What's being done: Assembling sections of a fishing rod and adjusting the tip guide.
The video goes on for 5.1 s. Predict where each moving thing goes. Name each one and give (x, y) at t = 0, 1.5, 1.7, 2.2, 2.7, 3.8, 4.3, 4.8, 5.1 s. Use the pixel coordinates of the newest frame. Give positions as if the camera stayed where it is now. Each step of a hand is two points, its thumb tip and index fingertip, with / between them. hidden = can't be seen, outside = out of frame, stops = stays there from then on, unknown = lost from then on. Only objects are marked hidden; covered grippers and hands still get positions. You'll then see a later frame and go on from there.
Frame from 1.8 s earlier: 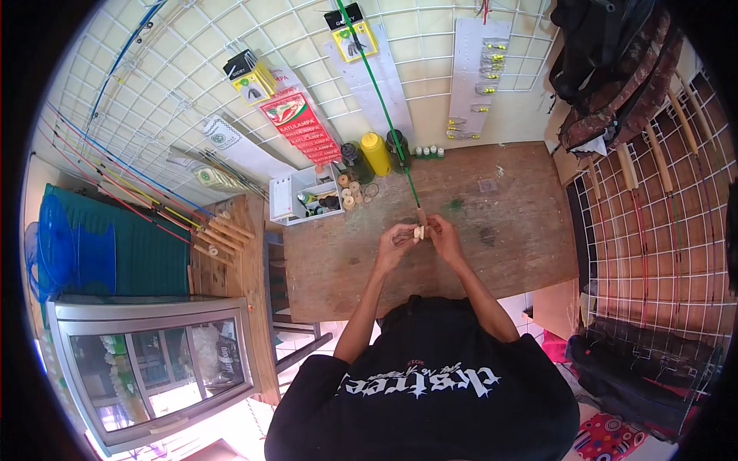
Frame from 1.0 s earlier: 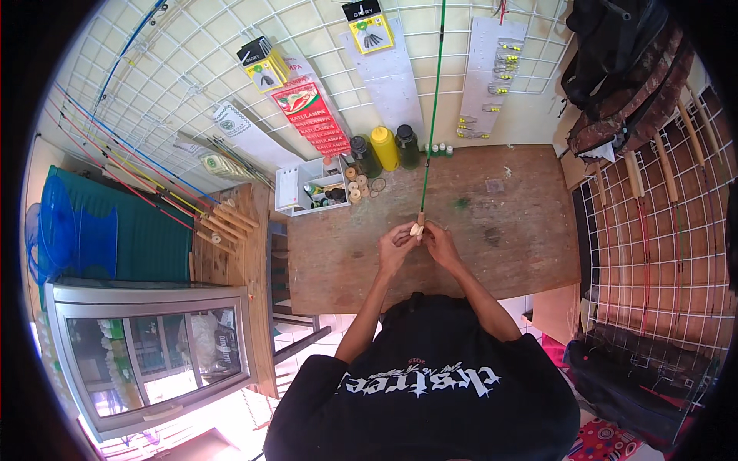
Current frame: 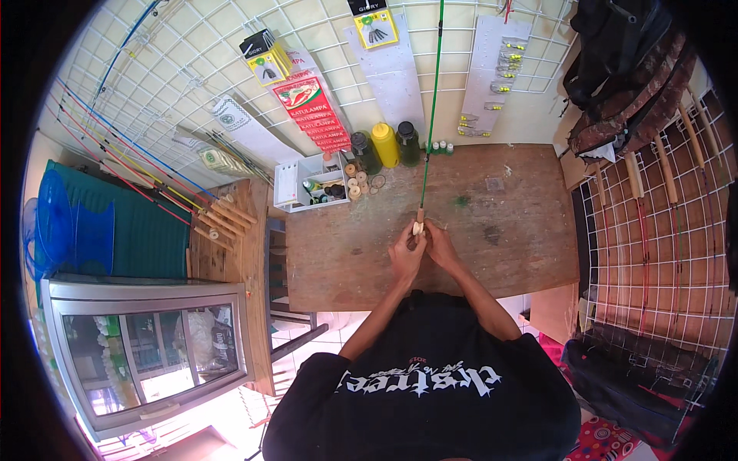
green fishing rod with wooden handle and spool: (432, 119) (417, 121) (417, 121) (408, 121) (410, 120) (411, 121) (411, 120) (408, 119) (401, 119)
right hand: (423, 234)/(421, 221) (425, 236)/(420, 224) (426, 235)/(421, 223) (424, 235)/(419, 225) (426, 238)/(420, 224) (448, 221)/(443, 212) (420, 243)/(424, 217) (419, 241)/(423, 215) (420, 237)/(422, 214)

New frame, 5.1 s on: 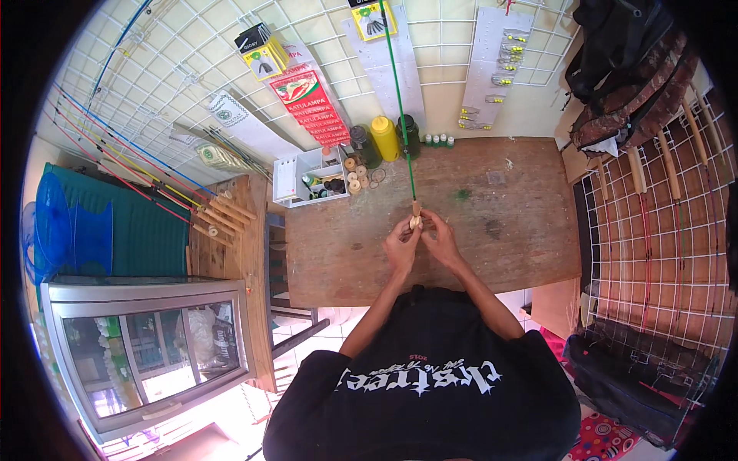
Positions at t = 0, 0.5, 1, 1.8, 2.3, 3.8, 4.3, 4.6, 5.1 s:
right hand: (421, 231)/(422, 208) (431, 218)/(420, 204) (416, 232)/(415, 203) (414, 227)/(418, 209) (414, 231)/(413, 208) (422, 236)/(417, 208) stops

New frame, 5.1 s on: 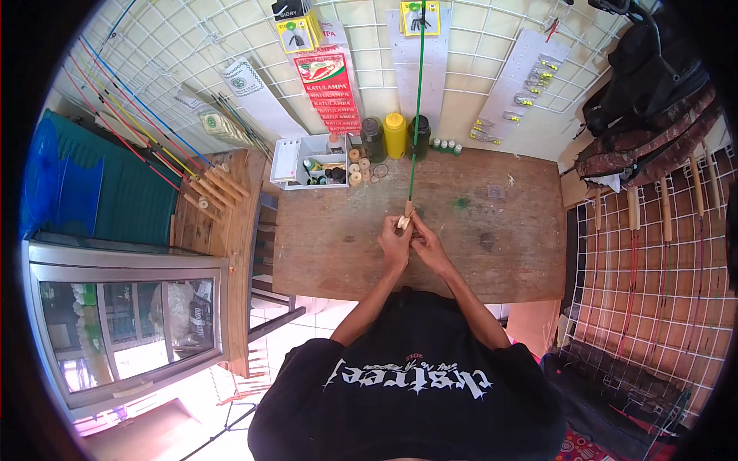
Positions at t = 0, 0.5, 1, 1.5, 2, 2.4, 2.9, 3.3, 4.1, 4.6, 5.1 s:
green fishing rod with wooden handle and spool: (419, 111) (422, 112) (434, 112) (433, 112) (423, 111) (424, 113) (435, 114) (436, 113) (429, 111) (422, 112) (355, 117)
left hand: (409, 222)/(402, 220) (408, 222)/(400, 219) (407, 224)/(401, 217) (401, 231)/(398, 212) (402, 216)/(413, 208) (405, 211)/(410, 205) (399, 219)/(400, 216) (397, 231)/(397, 227) (401, 245)/(401, 229) (388, 231)/(388, 217) (402, 231)/(400, 223)
right hand: (412, 242)/(413, 212) (420, 229)/(415, 210) (403, 225)/(408, 210) (402, 225)/(413, 208) (401, 227)/(413, 204) (401, 226)/(410, 208) (402, 223)/(410, 213) (403, 221)/(411, 211) (404, 223)/(411, 209) (402, 228)/(409, 213) (401, 235)/(404, 222)

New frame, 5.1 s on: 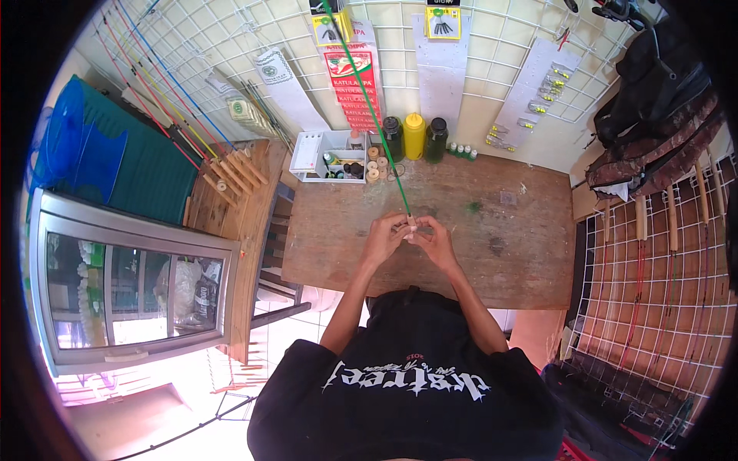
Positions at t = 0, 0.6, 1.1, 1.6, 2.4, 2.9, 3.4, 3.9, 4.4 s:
green fishing rod with wooden handle and spool: (374, 115) (308, 112) (277, 106) (276, 63) (239, 26) (185, 49) (186, 41) (193, 39) (196, 45)
left hand: (412, 228)/(411, 221) (396, 232)/(391, 217) (343, 211)/(335, 199) (315, 188)/(311, 183) (259, 172)/(257, 163) (205, 147)/(203, 141) (208, 132)/(207, 127) stops
right hand: (411, 233)/(415, 221) (397, 253)/(398, 248) (379, 259)/(383, 254) (353, 242)/(352, 228) (286, 203)/(285, 195) (236, 174)/(235, 169) (234, 156)/(233, 150) (238, 157)/(237, 150) (241, 157)/(241, 148)

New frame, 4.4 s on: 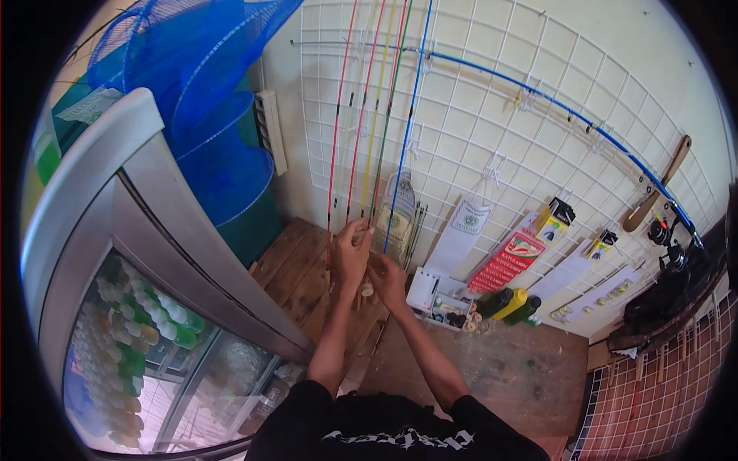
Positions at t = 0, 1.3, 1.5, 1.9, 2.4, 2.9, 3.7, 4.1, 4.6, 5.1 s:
green fishing rod with wooden handle and spool: (387, 121) (377, 166) stops
green fishing rod with plain wooden handle: hidden hidden hidden hidden hidden (407, 267) (396, 298) (450, 332) (542, 387) (574, 398)
left hand: (370, 231)/(364, 220) (378, 294)/(371, 286) (389, 326)/(386, 314) (388, 337)/(385, 326) (389, 342)/(386, 332) (386, 339)/(385, 332) (374, 345)/(373, 342) (379, 373)/(376, 368) (379, 410)/(377, 405) (423, 422)/(425, 415)
right hand: (370, 268)/(372, 258) (391, 295)/(392, 289) (404, 278)/(404, 274) (410, 254)/(412, 253) (411, 260)/(415, 262) (397, 283)/(398, 285) (386, 322)/(383, 323) (465, 322)/(452, 325) (636, 354)/(625, 350) (643, 374)/(643, 361)

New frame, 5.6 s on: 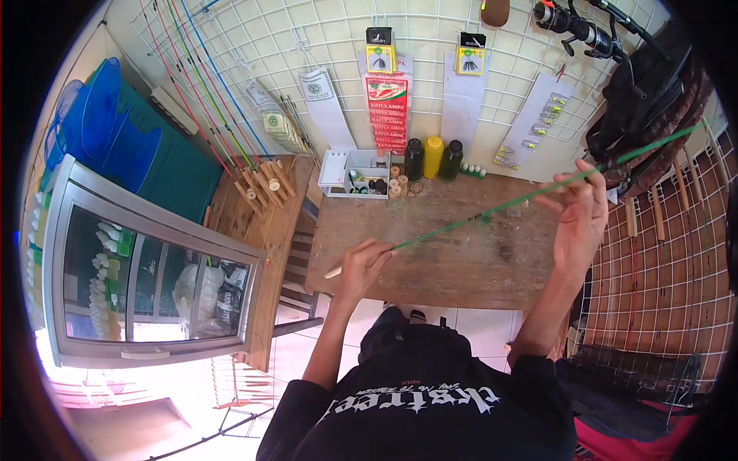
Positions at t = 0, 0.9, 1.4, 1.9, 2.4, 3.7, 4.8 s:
green fishing rod with plain wooden handle: (507, 205) (464, 90) (437, 73) (457, 85) (422, 62) (447, 76) (452, 117)
left hand: (393, 254)/(393, 244) (438, 192)/(434, 185) (418, 202)/(414, 192) (416, 209)/(415, 200) (422, 193)/(421, 184) (424, 198)/(422, 174) (414, 223)/(415, 207)
right hand: (583, 183)/(574, 161) (447, 144)/(451, 130) (423, 205)/(429, 189) (413, 229)/(419, 212) (421, 214)/(420, 204) (422, 223)/(425, 211) (422, 236)/(425, 217)

